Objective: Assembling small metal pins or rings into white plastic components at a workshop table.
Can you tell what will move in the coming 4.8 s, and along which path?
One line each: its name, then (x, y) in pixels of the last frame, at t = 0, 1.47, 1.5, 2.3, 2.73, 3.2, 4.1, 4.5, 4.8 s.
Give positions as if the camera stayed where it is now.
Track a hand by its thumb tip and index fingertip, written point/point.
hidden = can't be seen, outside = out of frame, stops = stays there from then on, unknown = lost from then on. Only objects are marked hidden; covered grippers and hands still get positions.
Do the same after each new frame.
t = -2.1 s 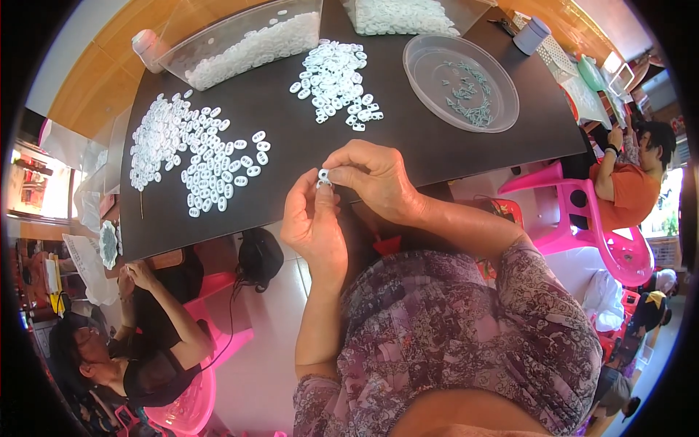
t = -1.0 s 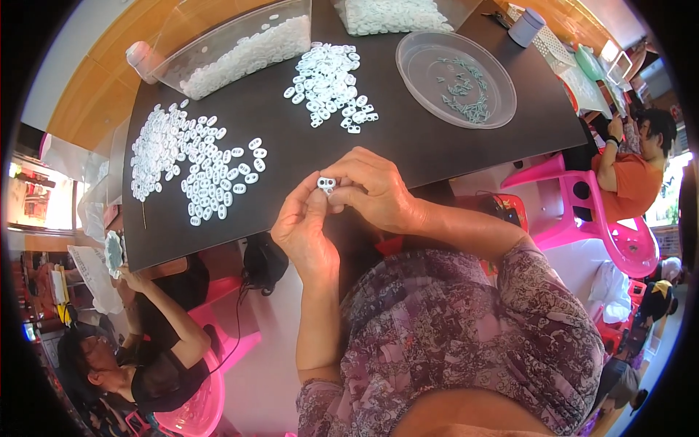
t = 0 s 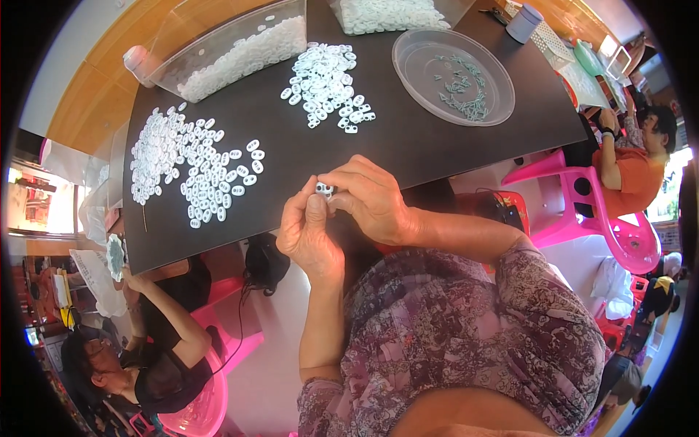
white oval plastic component: (323, 189) (322, 200) (322, 200) (323, 177) (381, 20) hidden hidden hidden hidden
left hand: (317, 195)/(313, 180) (309, 209)/(313, 202) (309, 210)/(314, 203) (298, 183)/(301, 169) (312, 129)/(306, 125) (307, 128)/(302, 114) (313, 154)/(308, 152) (316, 151)/(309, 151) (303, 150)/(299, 151)
right hand: (335, 198)/(326, 177) (328, 208)/(325, 189) (328, 208)/(324, 189) (330, 180)/(327, 163) (387, 26)/(384, 13) outside (438, 80)/(435, 80) (420, 85)/(418, 85) (420, 86)/(419, 85)

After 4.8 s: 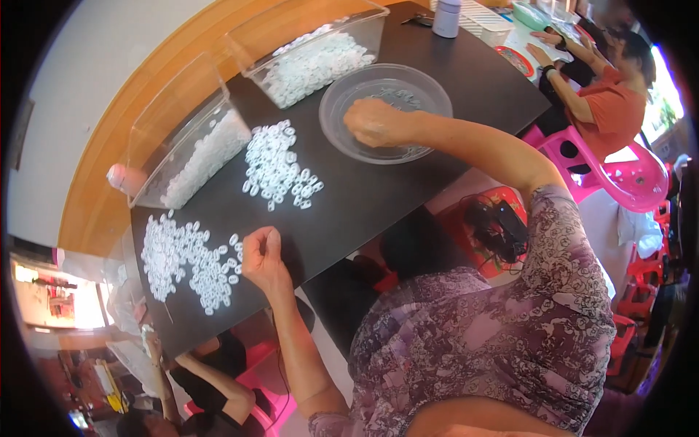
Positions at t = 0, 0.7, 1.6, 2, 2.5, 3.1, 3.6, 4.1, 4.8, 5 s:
white oval plastic component: hidden (299, 251) (303, 261) (299, 263) (299, 266) (297, 266) (294, 261) (297, 260) (294, 253) (291, 256)
small metal pin: hidden (304, 248) (305, 257) (300, 259) (301, 263) (299, 260) (298, 258) (300, 257) (296, 248) (292, 251)
white two-hole plastic cap: hidden hidden hidden hidden hidden hidden (309, 187) (309, 188) (297, 229) (295, 236)
left hand: (274, 231)/(272, 232) (297, 251)/(296, 249) (305, 261)/(303, 259) (294, 265)/(295, 260) (298, 267)/(293, 261) (297, 268)/(299, 269) (290, 261)/(293, 261) (289, 261)/(293, 260) (291, 253)/(289, 246) (289, 256)/(287, 249)
right hand: (362, 132)/(362, 130) (312, 247)/(306, 243) (310, 259)/(309, 254) (306, 260)/(303, 254) (309, 262)/(304, 258) (304, 262)/(306, 261) (318, 183)/(316, 180) (315, 182)/(312, 179) (302, 227)/(294, 221) (300, 233)/(293, 232)

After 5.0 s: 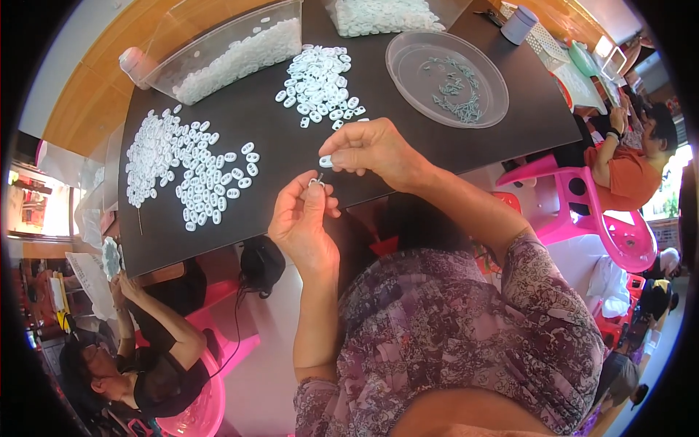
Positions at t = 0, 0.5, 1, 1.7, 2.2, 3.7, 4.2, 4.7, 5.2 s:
white oval plastic component: (316, 182) (322, 187) (316, 191) (318, 192) (320, 190) (325, 196) (322, 191) (318, 189) hidden
white two-hole plastic cap: (327, 162) (329, 180) (327, 174) (325, 180) (319, 183) (324, 191) (321, 188) (317, 186) hidden
left hand: (315, 181)/(313, 173) (319, 187)/(319, 178) (313, 190)/(312, 183) (318, 191)/(315, 183) (320, 189)/(309, 178) (315, 200)/(313, 188) (307, 198)/(312, 188) (305, 191)/(314, 185) (276, 119)/(281, 100)
right hand: (335, 159)/(326, 157) (327, 165)/(325, 173) (332, 172)/(321, 168) (329, 174)/(320, 172) (328, 178)/(323, 177) (334, 199)/(324, 181) (329, 201)/(325, 182) (323, 195)/(326, 184) (389, 2)/outside

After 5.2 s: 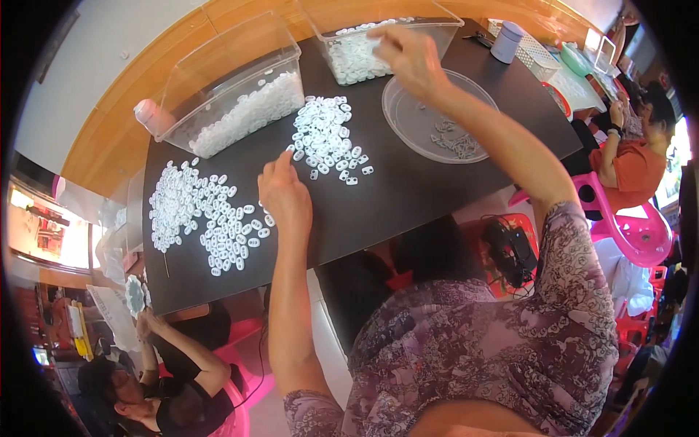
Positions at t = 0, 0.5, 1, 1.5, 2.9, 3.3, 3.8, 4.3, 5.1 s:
white oval plastic component: (291, 150) hidden hidden hidden (337, 233) (335, 240) (338, 251) stops
small metal pin: hidden hidden hidden hidden (345, 223) (344, 228) (343, 235) (342, 241) (341, 243)
left hand: (287, 171)/(290, 154) (299, 178)/(303, 165) (315, 189)/(315, 185) (315, 193)/(310, 185) (335, 230)/(334, 222) (337, 239)/(330, 230) (338, 244)/(330, 234) (336, 244)/(333, 236) (338, 248)/(336, 238)
right hand: (375, 51)/(373, 42) (376, 22)/(375, 22) (405, 71)/(402, 65) (400, 121)/(394, 118) (354, 221)/(346, 214) (348, 237)/(339, 231) (352, 245)/(348, 243) (352, 240)/(344, 235) (349, 243)/(343, 233)

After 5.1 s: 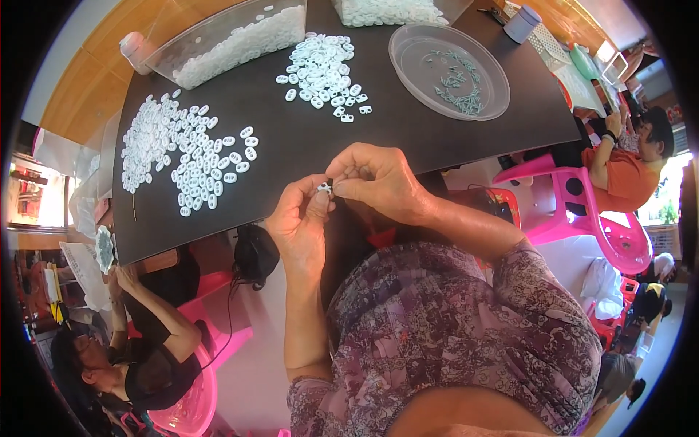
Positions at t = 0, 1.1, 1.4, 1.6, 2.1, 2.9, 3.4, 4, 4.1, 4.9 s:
white oval plastic component: (324, 188) (323, 194) (321, 194) (323, 194) (324, 197) (319, 190) (316, 177) (306, 173) stops
small metal pin: (330, 185) (327, 191) (327, 192) (327, 192) (328, 195) (324, 181) (322, 171) (311, 166) stops
left hand: (326, 189)/(324, 178) (324, 198)/(323, 186) (323, 197)/(322, 186) (324, 198)/(323, 187) (325, 200)/(324, 189) (324, 191)/(315, 172) (319, 179)/(313, 163) (307, 174)/(306, 161) (307, 173)/(306, 161) unknown
right hand: (339, 185)/(333, 173) (336, 191)/(333, 183) (335, 192)/(332, 184) (336, 191)/(332, 183) (335, 193)/(333, 187) (332, 184)/(331, 183) (355, 137)/(352, 133) (355, 114)/(353, 113) (351, 111)/(350, 110) (336, 110)/(321, 112)

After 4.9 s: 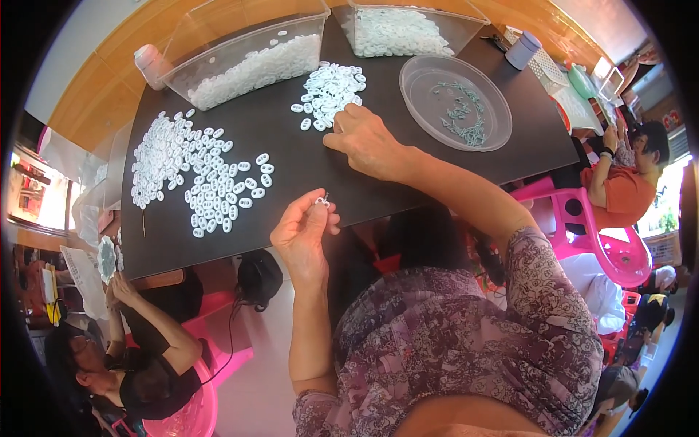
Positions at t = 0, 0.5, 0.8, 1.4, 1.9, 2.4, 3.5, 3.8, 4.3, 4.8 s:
white two-hole plastic cap: hidden (333, 171) (336, 188) (336, 196) (333, 200) stops
right hand: (347, 141)/(334, 142) (340, 171)/(331, 165) (343, 185)/(335, 181) (340, 191)/(333, 190) (339, 195)/(335, 194) (339, 194)/(333, 193) (341, 213)/(334, 193) stops

